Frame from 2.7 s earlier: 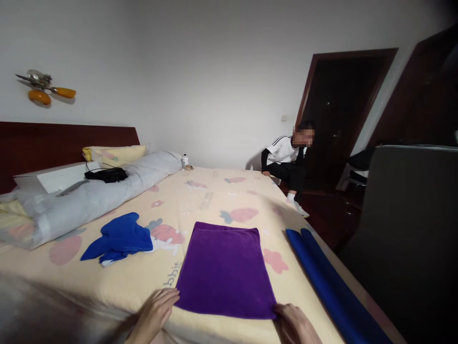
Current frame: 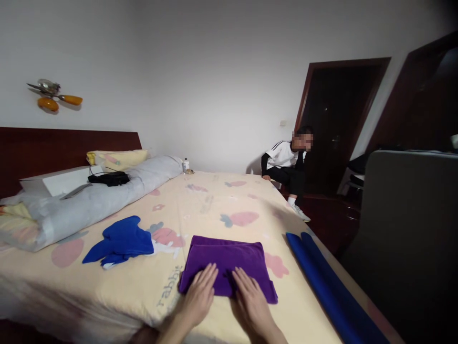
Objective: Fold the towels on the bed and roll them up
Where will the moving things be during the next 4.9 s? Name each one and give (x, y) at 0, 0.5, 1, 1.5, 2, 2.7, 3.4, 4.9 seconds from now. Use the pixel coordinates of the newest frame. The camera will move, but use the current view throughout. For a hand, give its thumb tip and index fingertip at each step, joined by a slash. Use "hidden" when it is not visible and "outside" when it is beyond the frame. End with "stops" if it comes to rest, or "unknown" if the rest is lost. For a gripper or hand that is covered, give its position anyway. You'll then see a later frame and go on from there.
purple towel: (227, 267) (226, 269) (227, 273) (227, 266) (227, 266) (224, 274) (225, 273) (224, 255)
left hand: (208, 289)/(216, 271) (185, 297)/(194, 276) (177, 290)/(188, 285) (195, 274)/(204, 259) (193, 286)/(202, 267) (182, 271)/(190, 265) (218, 291)/(225, 267) (219, 264)/(223, 247)
right hand: (241, 295)/(235, 275) (267, 305)/(259, 285) (271, 297)/(262, 291) (256, 280)/(249, 263) (262, 292)/(255, 273) (269, 281)/(259, 269) (236, 291)/(228, 269) (227, 265)/(223, 247)

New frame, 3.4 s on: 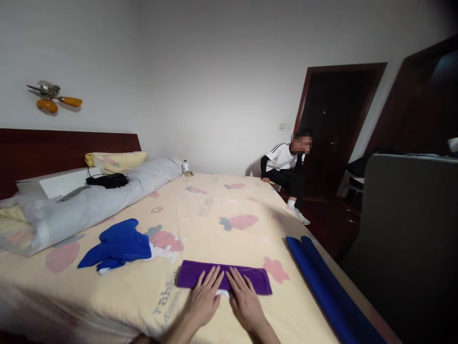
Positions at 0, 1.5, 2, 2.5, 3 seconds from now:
purple towel: (224, 276) (223, 258) (223, 258) (222, 246) (251, 272)
left hand: (217, 295)/(224, 271) (218, 267)/(222, 250) (193, 265)/(198, 249) (192, 264)/(199, 249) (245, 324)/(243, 315)
right hand: (235, 295)/(227, 273) (226, 268)/(222, 250) (253, 267)/(247, 253) (253, 232)/(249, 233) (249, 232)/(248, 226)

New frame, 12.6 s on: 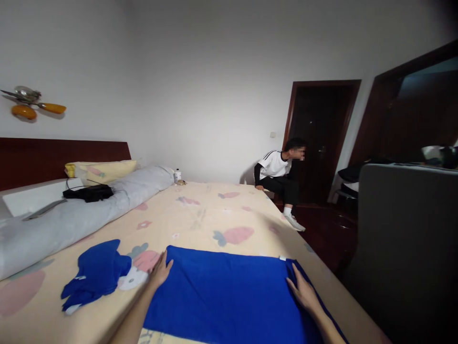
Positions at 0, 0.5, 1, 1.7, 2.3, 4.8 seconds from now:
blue towel with white tag: (229, 294) (235, 300) (235, 306) (231, 303) (231, 303) (231, 299)
left hand: (170, 259)/(167, 251) (141, 307)/(146, 300) (134, 312)/(137, 300) (175, 317)/(174, 295) (207, 293)/(213, 270) (231, 261)/(234, 258)

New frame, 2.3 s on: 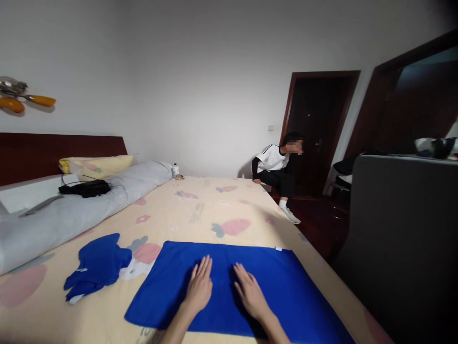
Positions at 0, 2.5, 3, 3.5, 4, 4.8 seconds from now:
blue towel with white tag: (228, 289) (229, 285) (228, 286) (221, 285) (223, 264) (218, 258)
left hand: (206, 281)/(212, 259) (229, 251)/(232, 248) (232, 242)/(228, 238) (214, 219)/(213, 219) (183, 212)/(185, 205) (172, 205)/(164, 219)

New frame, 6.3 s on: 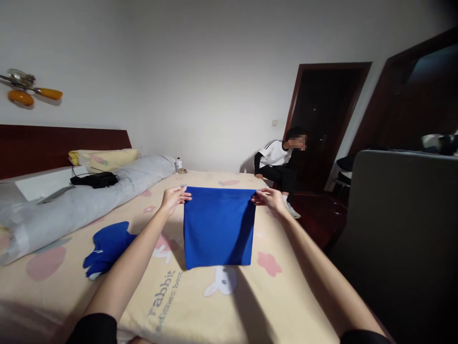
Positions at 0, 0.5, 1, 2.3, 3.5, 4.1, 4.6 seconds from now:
blue towel with white tag: (219, 226) (223, 213) (221, 264) (221, 272) stops
left hand: (189, 186)/(186, 191) (190, 207)/(190, 208) (180, 295)/(185, 292) (203, 293)/(206, 272) (220, 284)/(223, 266) (179, 313)/(191, 304) (173, 307)/(189, 299)
right hand: (253, 188)/(258, 193) (260, 211)/(258, 211) (264, 302)/(262, 306) (240, 292)/(243, 273) (227, 287)/(219, 267) (265, 322)/(256, 311) (259, 316)/(250, 297)

